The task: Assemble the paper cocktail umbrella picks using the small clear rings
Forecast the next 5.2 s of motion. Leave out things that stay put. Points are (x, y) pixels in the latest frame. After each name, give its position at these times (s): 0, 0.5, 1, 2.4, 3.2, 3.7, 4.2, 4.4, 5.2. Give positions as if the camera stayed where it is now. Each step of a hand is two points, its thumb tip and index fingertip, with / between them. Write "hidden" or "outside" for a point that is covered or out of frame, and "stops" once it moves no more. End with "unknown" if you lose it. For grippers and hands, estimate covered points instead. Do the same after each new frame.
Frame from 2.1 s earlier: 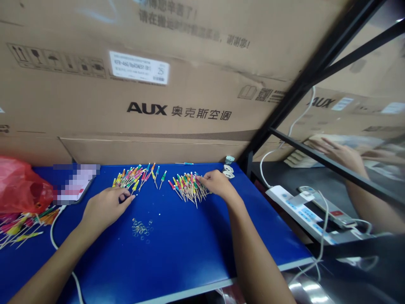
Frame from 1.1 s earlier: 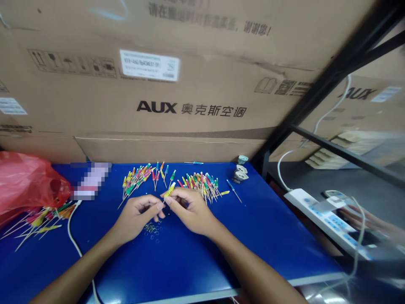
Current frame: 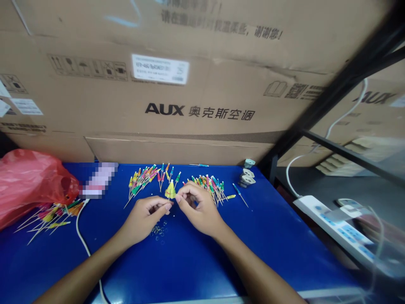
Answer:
yellow paper cocktail umbrella: (170, 191) (169, 190) (170, 191) (172, 201) (166, 198) (164, 198) (159, 199) (160, 195) (151, 189)
left hand: (169, 205)/(172, 207) (168, 202)/(172, 206) (169, 204)/(173, 208) (169, 208)/(174, 211) (168, 209)/(174, 209) (157, 192)/(161, 185) (160, 194)/(159, 193) (164, 200)/(163, 199) (157, 191)/(147, 195)
right hand: (178, 196)/(178, 200) (179, 194)/(178, 199) (177, 195)/(177, 198) (170, 204)/(167, 199) (166, 204)/(162, 202) (165, 203)/(163, 202) (162, 206)/(161, 212) (162, 206)/(157, 212) (168, 222)/(160, 227)

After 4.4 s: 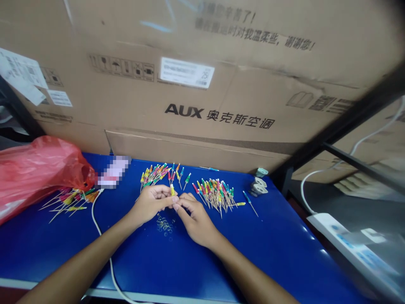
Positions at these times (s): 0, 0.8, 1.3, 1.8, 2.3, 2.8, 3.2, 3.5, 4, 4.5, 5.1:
yellow paper cocktail umbrella: (173, 193) (164, 186) (168, 190) (180, 205) (179, 205) (178, 204) (184, 201) (185, 199) (184, 199) (184, 195) (184, 195)
left hand: (177, 198)/(175, 196) (171, 188)/(161, 191) (174, 194)/(164, 196) (184, 213)/(178, 210) (183, 212)/(177, 210) (180, 207)/(177, 209) (183, 209)/(184, 212) (183, 208)/(183, 210) (182, 206)/(179, 208) (181, 204)/(179, 205) (181, 202)/(177, 205)
right hand: (175, 203)/(169, 208) (179, 220)/(170, 224) (186, 199)/(179, 197) (187, 200)/(182, 198) (185, 200)/(181, 196) (181, 203)/(179, 201) (187, 197)/(184, 196) (185, 202)/(180, 201) (184, 197)/(183, 199) (185, 197)/(182, 196) (182, 201)/(177, 202)

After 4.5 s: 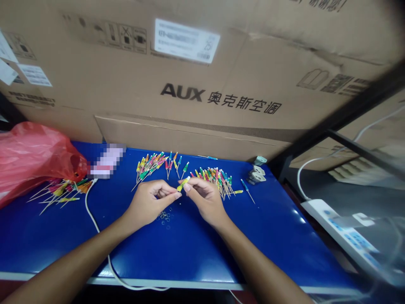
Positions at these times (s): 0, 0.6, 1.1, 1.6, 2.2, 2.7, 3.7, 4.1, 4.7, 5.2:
yellow paper cocktail umbrella: (182, 185) (182, 185) (187, 180) (213, 171) hidden hidden hidden hidden hidden hidden
pink paper cocktail umbrella: hidden hidden hidden hidden hidden (159, 156) (179, 181) stops
left hand: (179, 194)/(176, 195) (179, 192)/(175, 195) (179, 194)/(177, 189) (146, 180)/(142, 178) (140, 179)/(143, 175) (150, 169)/(150, 166) (178, 195)/(178, 189) (175, 192)/(176, 195) stops
right hand: (183, 187)/(180, 186) (180, 191)/(175, 192) (184, 183)/(183, 187) (216, 173)/(214, 167) (211, 169)/(211, 170) (198, 175)/(193, 174) (186, 186)/(184, 192) (188, 186)/(187, 192) (187, 188)/(185, 191) (184, 188)/(180, 190)

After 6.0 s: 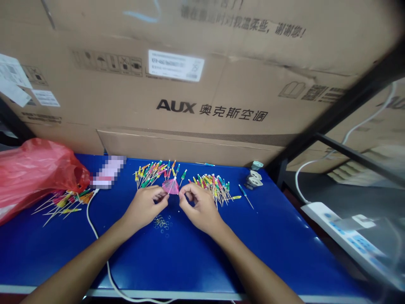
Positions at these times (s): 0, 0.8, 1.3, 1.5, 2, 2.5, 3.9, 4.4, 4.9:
pink paper cocktail umbrella: (171, 186) (170, 181) (178, 193) (180, 193) (179, 194) (177, 196) (165, 189) (160, 186) (166, 194)
left hand: (167, 196)/(168, 200) (173, 197)/(177, 193) (175, 203)/(183, 202) (175, 201)/(184, 197) (177, 202)/(183, 201) (177, 205)/(181, 206) (171, 193)/(168, 196) (167, 189)/(155, 196) (173, 200)/(161, 205)
right hand: (183, 195)/(181, 198) (176, 195)/(169, 191) unknown

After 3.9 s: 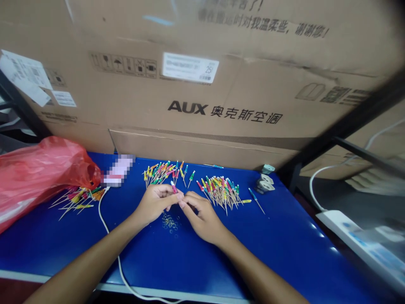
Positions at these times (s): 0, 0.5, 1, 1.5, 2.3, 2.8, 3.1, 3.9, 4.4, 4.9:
pink paper cocktail umbrella: (175, 190) (170, 186) (176, 194) (184, 205) (184, 202) (184, 201) (184, 202) (184, 205) (185, 205) (188, 197)
left hand: (182, 194)/(179, 197) (177, 190)/(165, 197) (183, 201)/(172, 206) (189, 213)/(171, 217) (189, 209)/(173, 217) (188, 209)/(171, 216) (188, 209)/(172, 216) (188, 209)/(180, 215) (189, 210)/(183, 212) (189, 207)/(186, 213)
right hand: (182, 202)/(175, 206) (184, 217)/(180, 218) (188, 201)/(185, 203) (191, 198)/(188, 199) (196, 192)/(193, 193) (193, 198)/(189, 197) (192, 199)/(188, 197) (186, 199)/(186, 200) (187, 200)/(185, 198) (189, 194)/(186, 196)

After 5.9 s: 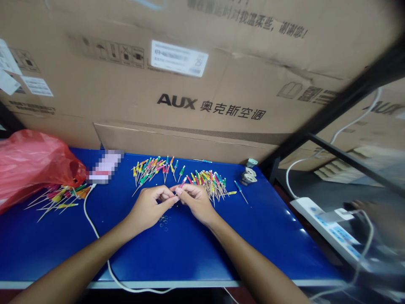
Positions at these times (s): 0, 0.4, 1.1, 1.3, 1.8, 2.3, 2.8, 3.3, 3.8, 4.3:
pink paper cocktail umbrella: (180, 187) (180, 185) (180, 183) (192, 176) hidden hidden hidden hidden hidden hidden
red paper cocktail umbrella: hidden hidden hidden hidden hidden hidden hidden hidden (186, 176) (182, 185)
left hand: (176, 197)/(173, 201) (176, 195)/(173, 198) (175, 195)/(174, 196) (170, 190)/(173, 189) (158, 179)/(158, 180) (161, 183)/(161, 181) (168, 194)/(167, 183) (154, 179)/(156, 178) (166, 184)/(166, 182) (179, 199)/(180, 198)
right hand: (177, 189)/(172, 194) (180, 187)/(176, 190) (178, 188)/(176, 191) (193, 175)/(189, 177) (219, 175)/(218, 167) (218, 175)/(213, 170) (211, 170)/(207, 169) (208, 172)/(203, 171) (187, 179)/(177, 176) (180, 187)/(176, 190)

